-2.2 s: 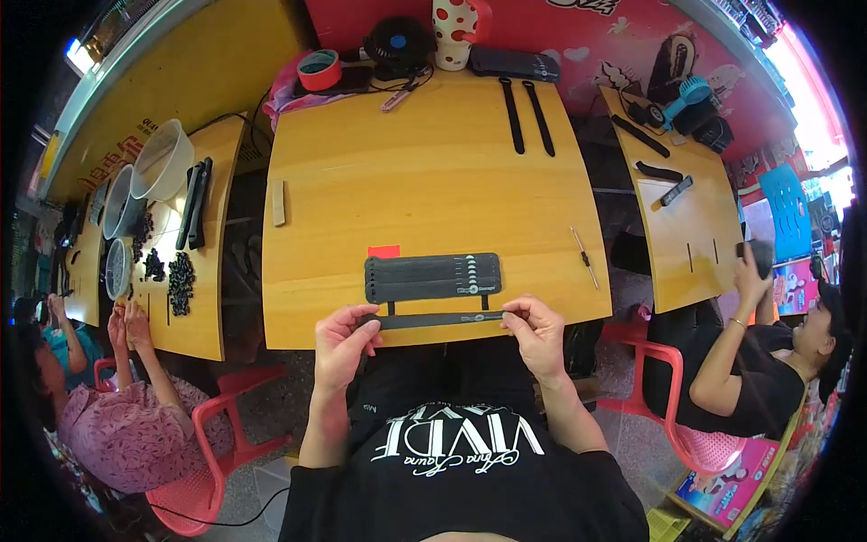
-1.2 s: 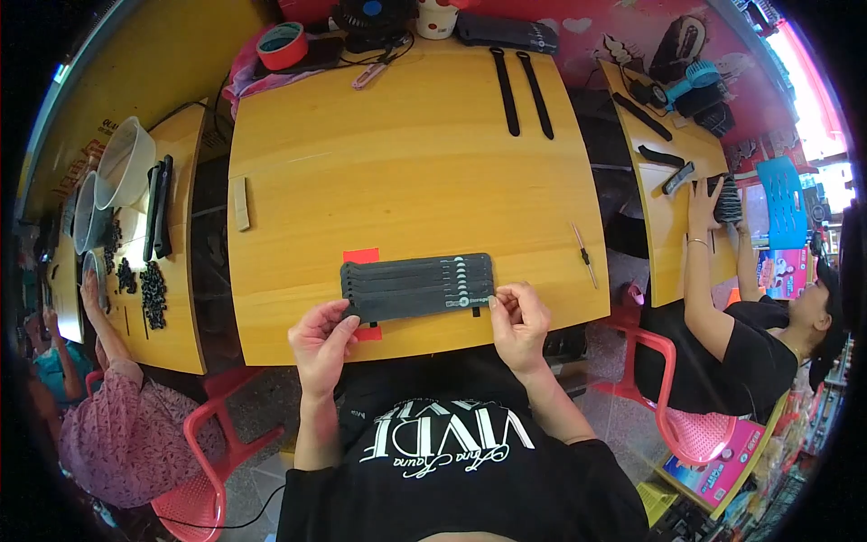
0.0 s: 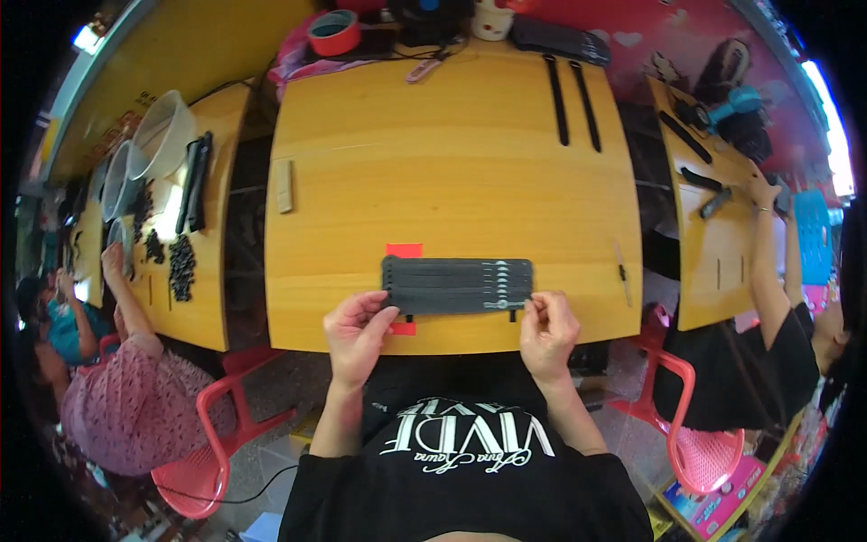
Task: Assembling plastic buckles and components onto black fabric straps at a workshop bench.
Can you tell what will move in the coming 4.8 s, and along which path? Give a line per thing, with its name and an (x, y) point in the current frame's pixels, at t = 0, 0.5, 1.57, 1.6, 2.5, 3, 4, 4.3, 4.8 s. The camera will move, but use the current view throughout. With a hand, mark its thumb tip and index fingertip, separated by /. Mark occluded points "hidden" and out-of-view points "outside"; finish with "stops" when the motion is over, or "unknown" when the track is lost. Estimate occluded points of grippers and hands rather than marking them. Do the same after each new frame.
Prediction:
black strap with white logo: (455, 306) (456, 304) (454, 304) (455, 304) (431, 302) (431, 300) (456, 301) stops
black strap with white logo: (558, 99) (558, 99) (558, 99) (558, 99) (558, 99) (558, 99) (558, 99) (557, 90) (532, 150)
left hand: (391, 310)/(384, 295) (397, 308)/(386, 295) (392, 304)/(374, 287) (392, 304)/(374, 287) (495, 322)/(502, 284) (494, 319)/(504, 283) (371, 281)/(358, 253) (376, 281)/(361, 256) (372, 281)/(352, 254)
right hand: (532, 305)/(535, 299) (533, 304)/(536, 299) (528, 303)/(533, 298) (529, 303)/(534, 298) (523, 300)/(526, 293) (527, 294)/(530, 290) (532, 221)/(543, 204) (550, 138)/(556, 125) (566, 210)/(559, 192)

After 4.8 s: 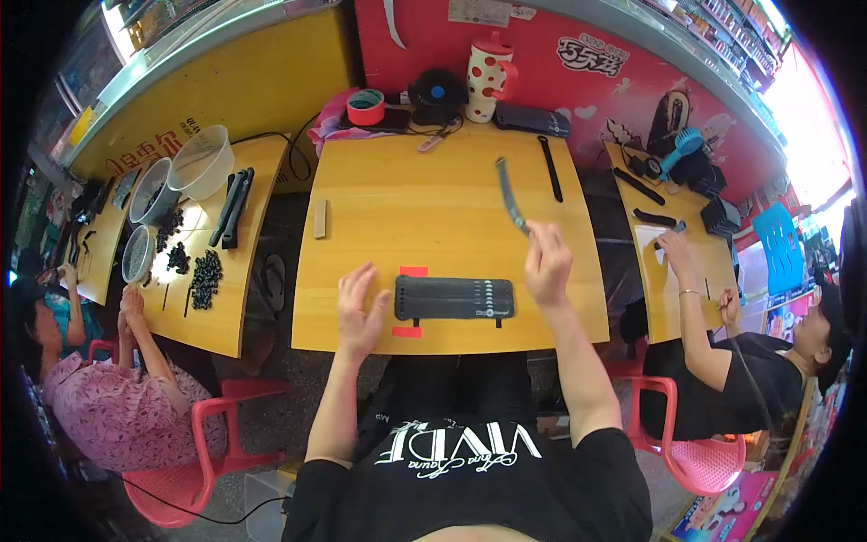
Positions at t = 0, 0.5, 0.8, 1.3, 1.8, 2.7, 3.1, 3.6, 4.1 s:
black strap with white logo: (509, 198) (481, 368) (463, 336) (458, 318) (457, 320) (452, 322) (457, 322) stops
left hand: (388, 297)/(374, 273) (446, 380)/(449, 373) (410, 342)/(411, 340) (399, 324)/(395, 311) (397, 326)/(392, 313) (396, 325)/(392, 313) (403, 324)/(397, 316) (404, 323)/(397, 315) (403, 320)/(392, 309)
right hand: (536, 241)/(529, 226) (529, 357)/(525, 354) (521, 332)/(521, 329) (515, 325)/(517, 315) (514, 326)/(520, 312) (512, 325)/(518, 309) (517, 326)/(523, 311) stops

